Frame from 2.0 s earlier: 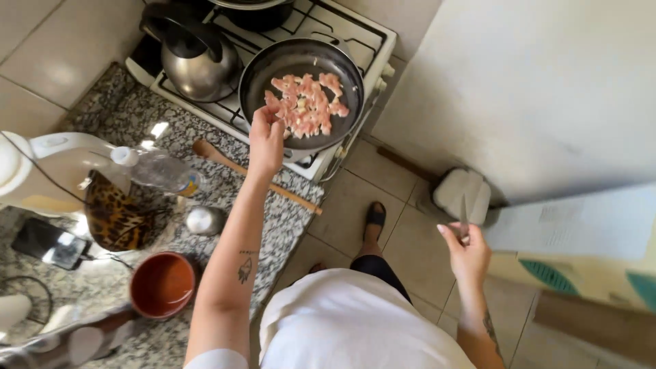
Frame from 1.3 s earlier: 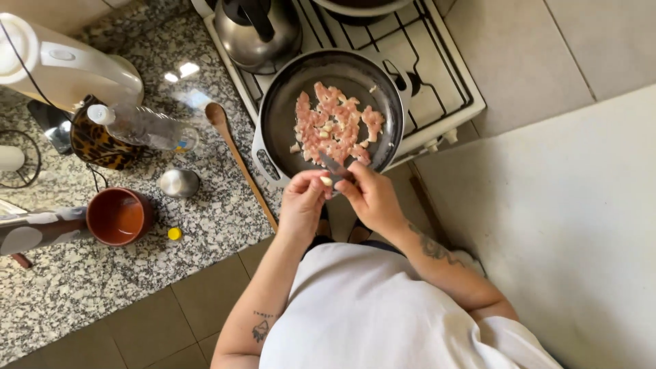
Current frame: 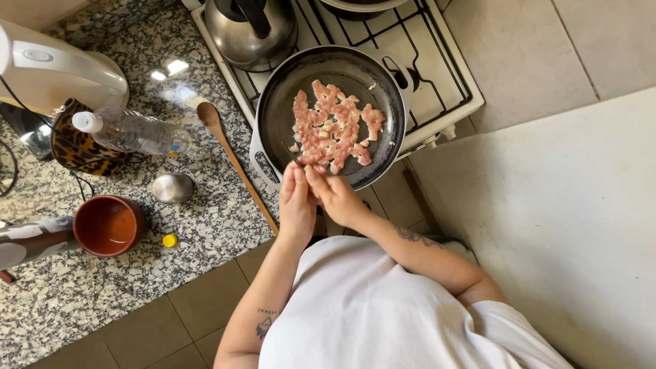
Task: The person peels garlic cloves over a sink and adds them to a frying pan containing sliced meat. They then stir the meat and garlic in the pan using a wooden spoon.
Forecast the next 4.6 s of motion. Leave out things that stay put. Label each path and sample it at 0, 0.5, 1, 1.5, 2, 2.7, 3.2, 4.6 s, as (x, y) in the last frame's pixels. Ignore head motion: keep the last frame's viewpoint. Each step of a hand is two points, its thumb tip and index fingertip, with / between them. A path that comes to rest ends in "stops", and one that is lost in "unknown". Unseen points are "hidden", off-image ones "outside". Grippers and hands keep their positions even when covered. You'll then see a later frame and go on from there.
small knife with cream handle: hidden (405, 152) (446, 174) (468, 186) (484, 192) (282, 244) (217, 224) (201, 237)
peeled garlic clove: (308, 169) (305, 127) (309, 127) (304, 118) hidden hidden hidden hidden
left hand: (296, 168)/(310, 157) (294, 124)/(300, 112) (292, 124)/(301, 112) (304, 118)/(302, 102) (306, 123)/(306, 95) (252, 270)/(255, 271) outside outside
right hand: (315, 160)/(320, 189) (416, 150)/(404, 183) (456, 166)/(436, 193) (456, 198)/(465, 194) (470, 201)/(475, 200) (268, 269)/(269, 250) (220, 249)/(205, 230) outside

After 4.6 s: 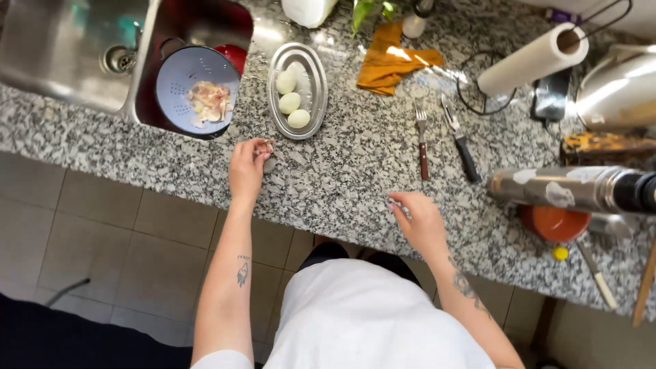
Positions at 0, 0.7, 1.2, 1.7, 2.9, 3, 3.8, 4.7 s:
garlic bulb: (264, 150) (336, 179) (351, 181) (338, 169) (208, 139) (209, 139) (227, 146) (318, 40)
left hand: (264, 154)/(261, 142) (332, 186)/(331, 176) (348, 192)/(348, 176) (332, 178)/(328, 164) (155, 127)/(169, 117) (157, 131)/(170, 122) (156, 129)/(171, 115) (247, 169)/(265, 159)
right hand: (392, 205)/(388, 194) (342, 189)/(349, 183) (356, 191)/(362, 188) (344, 171)/(342, 163) (169, 143)/(191, 127) (162, 142)/(185, 124) (175, 140)/(176, 136) (263, 173)/(265, 167)

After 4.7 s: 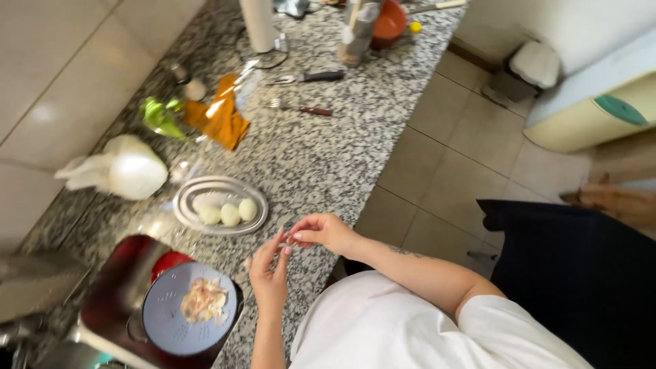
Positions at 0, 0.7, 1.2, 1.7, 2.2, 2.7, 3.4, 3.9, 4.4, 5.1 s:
unpeeled garlic clove: (288, 240) (380, 124) (441, 23) outside outside outside outside outside outside outside
left hand: (288, 250)/(283, 231) (378, 124)/(377, 121) (441, 20)/(440, 25) outside outside outside outside outside outside outside
right hand: (296, 237)/(290, 235) (443, 79)/(439, 69) outside outside outside outside outside outside outside outside

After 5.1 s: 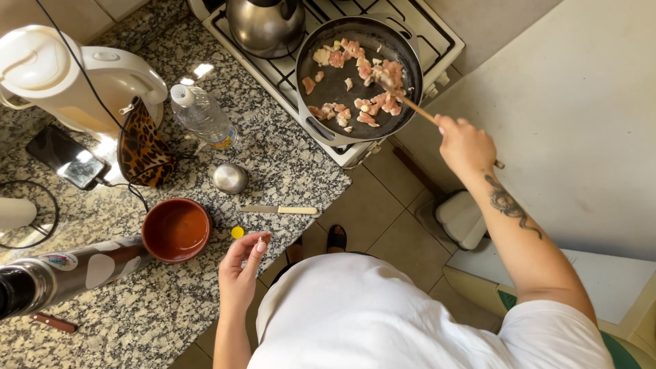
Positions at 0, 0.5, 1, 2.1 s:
wooden spoon: (435, 120) (388, 107) (399, 114) (464, 145)
unpeeled garlic clove: (262, 239) (263, 241) (270, 238) (281, 248)
left hand: (262, 246)/(266, 236) (261, 247)/(264, 238) (269, 245)/(273, 236) (280, 251)/(283, 245)
right hand: (450, 129)/(436, 120) (399, 112)/(385, 102) (409, 120)/(396, 111) (476, 157)/(470, 144)

